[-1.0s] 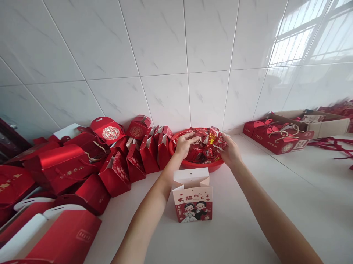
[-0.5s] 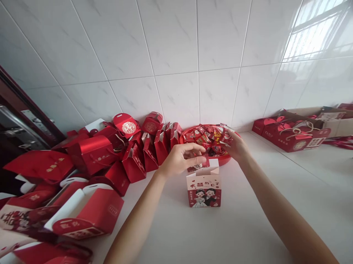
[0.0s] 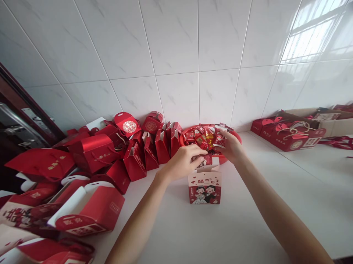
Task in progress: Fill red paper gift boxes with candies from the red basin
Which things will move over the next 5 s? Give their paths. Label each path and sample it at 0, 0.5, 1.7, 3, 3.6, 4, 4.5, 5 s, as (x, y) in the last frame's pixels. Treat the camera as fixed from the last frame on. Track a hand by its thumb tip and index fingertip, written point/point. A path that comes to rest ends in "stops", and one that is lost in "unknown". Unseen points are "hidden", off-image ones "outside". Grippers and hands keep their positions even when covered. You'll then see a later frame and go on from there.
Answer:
gift box with cartoon wedding couple: (205, 185) (205, 184) (202, 169) (202, 169) (202, 170) stops
bunch of red and gold candy packets: (216, 138) (219, 138) (200, 138) (199, 140) (203, 137) (203, 140) (201, 150) (204, 153)
left hand: (203, 157)/(210, 154) (206, 161)/(214, 161) (201, 143)/(203, 140) (196, 139)/(196, 142) (199, 158)/(199, 150) (198, 158)/(200, 157) (202, 165)/(204, 155) (201, 166)/(206, 150)
right hand: (217, 128)/(215, 130) (219, 128)/(218, 129) (207, 137)/(204, 135) (204, 140)/(203, 135) (209, 136)/(209, 133) (208, 137)/(209, 133) (206, 147)/(199, 140) (203, 151)/(198, 150)

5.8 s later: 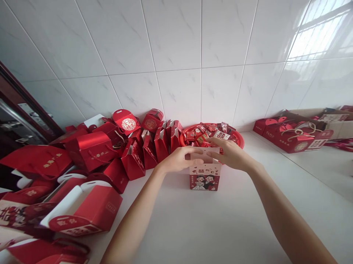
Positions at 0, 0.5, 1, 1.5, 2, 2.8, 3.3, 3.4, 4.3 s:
left hand: (203, 162)/(205, 152) (201, 161)/(202, 152) (201, 159)/(200, 156) (197, 159)/(203, 153) (197, 158)/(204, 153) (196, 159)/(197, 162) (198, 163)/(198, 161) (200, 164)/(199, 161) (201, 159)/(201, 158)
right hand: (208, 151)/(204, 143) (212, 158)/(205, 148) (213, 158)/(209, 158) (214, 156)/(208, 157) (215, 157)/(207, 158) (212, 155)/(213, 160) (211, 157)/(213, 162) (211, 157)/(213, 162) (213, 160)/(215, 163)

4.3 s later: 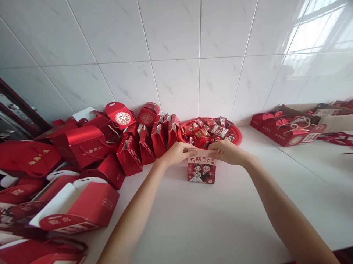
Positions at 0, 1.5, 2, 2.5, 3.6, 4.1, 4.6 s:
gift box with cartoon wedding couple: (201, 167) (277, 148) (277, 141) (275, 138) (278, 138) stops
red gift box with gold emblem and cord: (83, 146) (83, 146) (83, 146) (83, 146) (87, 145) (88, 145) (176, 157)
right hand: (211, 154)/(214, 158) (297, 133)/(295, 139) (293, 137)/(292, 136) (282, 137)/(289, 132) (202, 192)/(202, 198) (202, 190)/(201, 196) (211, 176)/(206, 173)

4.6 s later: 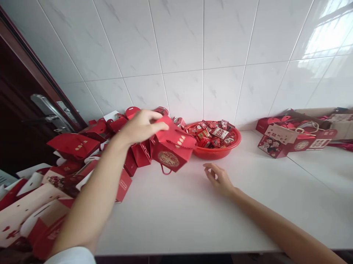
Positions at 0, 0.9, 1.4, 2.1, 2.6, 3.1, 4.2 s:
red gift box with gold emblem and cord: (173, 147) (207, 170) (201, 167) (195, 166) stops
left hand: (168, 127)/(156, 130) (210, 161)/(210, 172) (203, 175)/(211, 157) (195, 178)/(194, 155) (198, 182)/(196, 154) (201, 166)/(200, 150) unknown
right hand: (207, 171)/(203, 169) (206, 173)/(217, 173) (216, 168)/(217, 178) (215, 169)/(215, 179) (213, 166)/(211, 173) (216, 158)/(214, 169) (214, 159)/(213, 173)

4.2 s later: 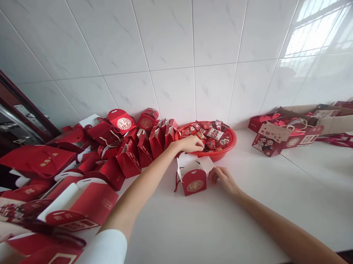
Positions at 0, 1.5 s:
right hand: (211, 164)/(211, 180) (206, 170)/(210, 183)

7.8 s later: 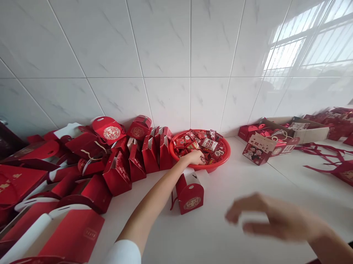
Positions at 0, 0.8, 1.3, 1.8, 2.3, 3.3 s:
red and white wrapped candies: hidden (202, 143) (212, 148) (207, 147) (206, 148) (206, 145)
left hand: (202, 166)/(202, 165) (201, 152)/(199, 141) (199, 147)/(196, 147) (199, 145)/(195, 148) (198, 144)/(197, 149) (201, 147)/(200, 145)
right hand: (243, 231)/(227, 227) (203, 143)/(204, 147) (210, 143)/(212, 144) (201, 150)/(202, 149) (202, 147)/(205, 150) (203, 139)/(200, 141)

